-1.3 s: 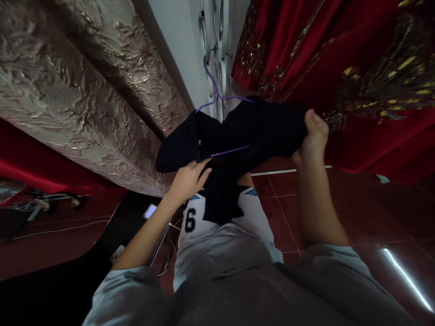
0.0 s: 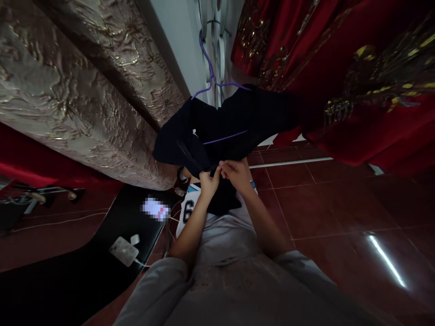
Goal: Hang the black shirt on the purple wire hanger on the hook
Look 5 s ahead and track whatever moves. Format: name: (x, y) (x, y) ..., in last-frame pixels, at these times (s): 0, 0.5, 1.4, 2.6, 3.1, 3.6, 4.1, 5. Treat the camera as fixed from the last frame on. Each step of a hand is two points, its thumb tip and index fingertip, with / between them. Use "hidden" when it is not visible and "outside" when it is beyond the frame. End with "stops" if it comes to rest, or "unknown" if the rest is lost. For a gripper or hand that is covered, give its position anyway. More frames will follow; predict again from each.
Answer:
black shirt: (221, 140) (218, 141) (218, 138) (230, 142) (234, 143) (226, 179) (219, 174) (212, 160)
right hand: (220, 157)/(220, 169) (220, 170)/(223, 177) (216, 155)/(219, 161) (216, 159)/(217, 165) (225, 164)/(227, 151) (240, 167)/(243, 161) (224, 153)/(231, 159) (238, 131)/(250, 141)

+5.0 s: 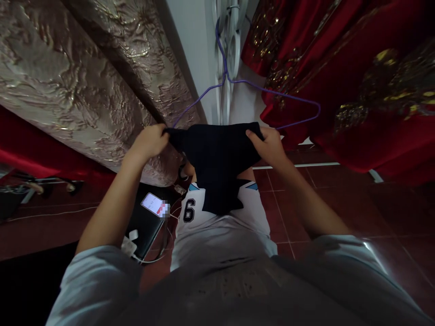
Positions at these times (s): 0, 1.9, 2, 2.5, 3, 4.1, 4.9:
black shirt: (217, 158) (245, 129) (253, 118) (217, 176) (216, 148) (221, 141) (227, 137)
purple wire hanger: (227, 91) (224, 80) (218, 75) (187, 136) (256, 95) (238, 85) (238, 85)
left hand: (168, 134)/(166, 135) (195, 96)/(189, 108) (201, 97)/(195, 103) (204, 123)/(197, 128) (165, 125)/(184, 131) (187, 159)/(177, 154) (222, 165)/(222, 166)
right hand: (247, 131)/(258, 141) (357, 74)/(318, 79) (380, 58)/(332, 63) (232, 145)/(234, 115) (257, 151)/(279, 109) (223, 167)/(227, 183) (228, 161)/(227, 168)

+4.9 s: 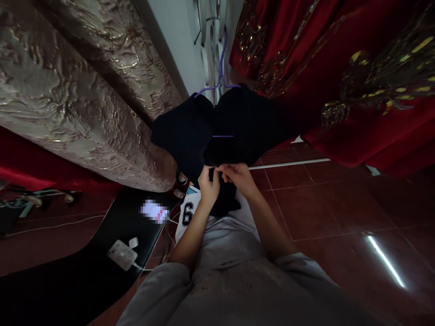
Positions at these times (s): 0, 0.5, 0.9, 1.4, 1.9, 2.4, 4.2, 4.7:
black shirt: (219, 140) (221, 136) (221, 138) (224, 151) (228, 145) (224, 182) (213, 164) (234, 148)
left hand: (216, 168)/(217, 169) (221, 165)/(220, 163) (220, 174)/(221, 176) (229, 119)/(228, 115) unknown
right hand: (221, 164)/(221, 171) (219, 159)/(220, 164) (234, 121)/(232, 130) (227, 119)/(229, 129) (224, 156)/(225, 160) (238, 165)/(242, 159) (238, 138)/(251, 150) (290, 117)/(294, 119)

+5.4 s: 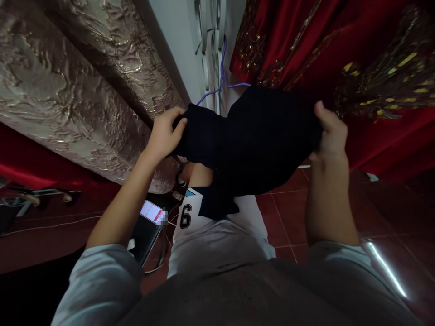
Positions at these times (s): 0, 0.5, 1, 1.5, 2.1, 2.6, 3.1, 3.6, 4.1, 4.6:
black shirt: (241, 145) (238, 144) (199, 192) (205, 166) (220, 148) (219, 144) stops
purple wire hanger: (222, 94) (244, 75) (177, 161) (181, 129) (217, 103) stops
left hand: (186, 120)/(189, 116) (188, 124)/(190, 111) (190, 178)/(199, 172) (152, 139)/(147, 124) (205, 165)/(207, 159) (213, 176)/(204, 167) (220, 173)/(218, 166) (213, 171)/(210, 164) (218, 177)/(217, 178) (216, 178)/(214, 184)
right hand: (316, 103)/(306, 109) (314, 141)/(300, 132) (223, 191)/(211, 179) (256, 102)/(253, 110) (298, 131)/(305, 128) (220, 167)/(222, 179) (221, 171)/(223, 181) (218, 158)/(217, 168) (225, 171)/(222, 182) (216, 173)/(216, 185)

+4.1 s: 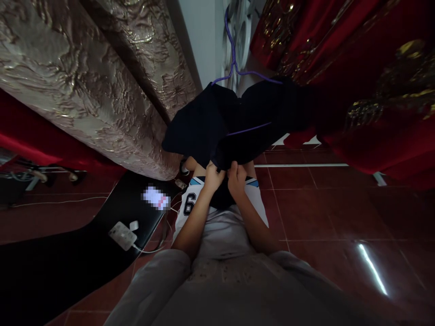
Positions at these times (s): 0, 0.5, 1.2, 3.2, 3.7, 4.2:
black shirt: (230, 131) (229, 133) (226, 131) (245, 142) (229, 181) (231, 179)
right hand: (233, 162)/(229, 172) (225, 162)/(223, 175) (228, 161)/(226, 172) (252, 156)/(247, 162) (222, 178)/(229, 161) (234, 166)/(234, 161)

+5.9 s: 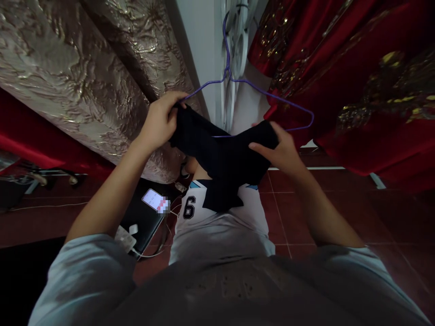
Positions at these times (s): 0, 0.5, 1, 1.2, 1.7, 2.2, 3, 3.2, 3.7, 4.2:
black shirt: (224, 161) (244, 140) (245, 128) (255, 112) (218, 193) (220, 144) (220, 144) (221, 142) (224, 136) (225, 136)
purple wire hanger: (229, 90) (228, 83) (227, 77) (215, 70) (189, 145) (259, 91) (242, 86) stops
left hand: (183, 109)/(190, 96) (189, 94)/(180, 92) (192, 96)/(186, 98) (197, 96)/(189, 100) (220, 123)/(224, 134) (171, 118)/(184, 125) (197, 160)/(196, 157) (194, 162)/(191, 158) (226, 172)/(226, 167) (224, 170)/(225, 175)
right hand: (252, 144)/(259, 127) (307, 103)/(304, 112) (357, 83)/(318, 93) (392, 48)/(300, 90) (229, 149)/(232, 115) (284, 122)/(289, 107) (240, 153)/(258, 136) (221, 166)/(224, 169) (228, 165)/(230, 177) (227, 169)/(229, 170)

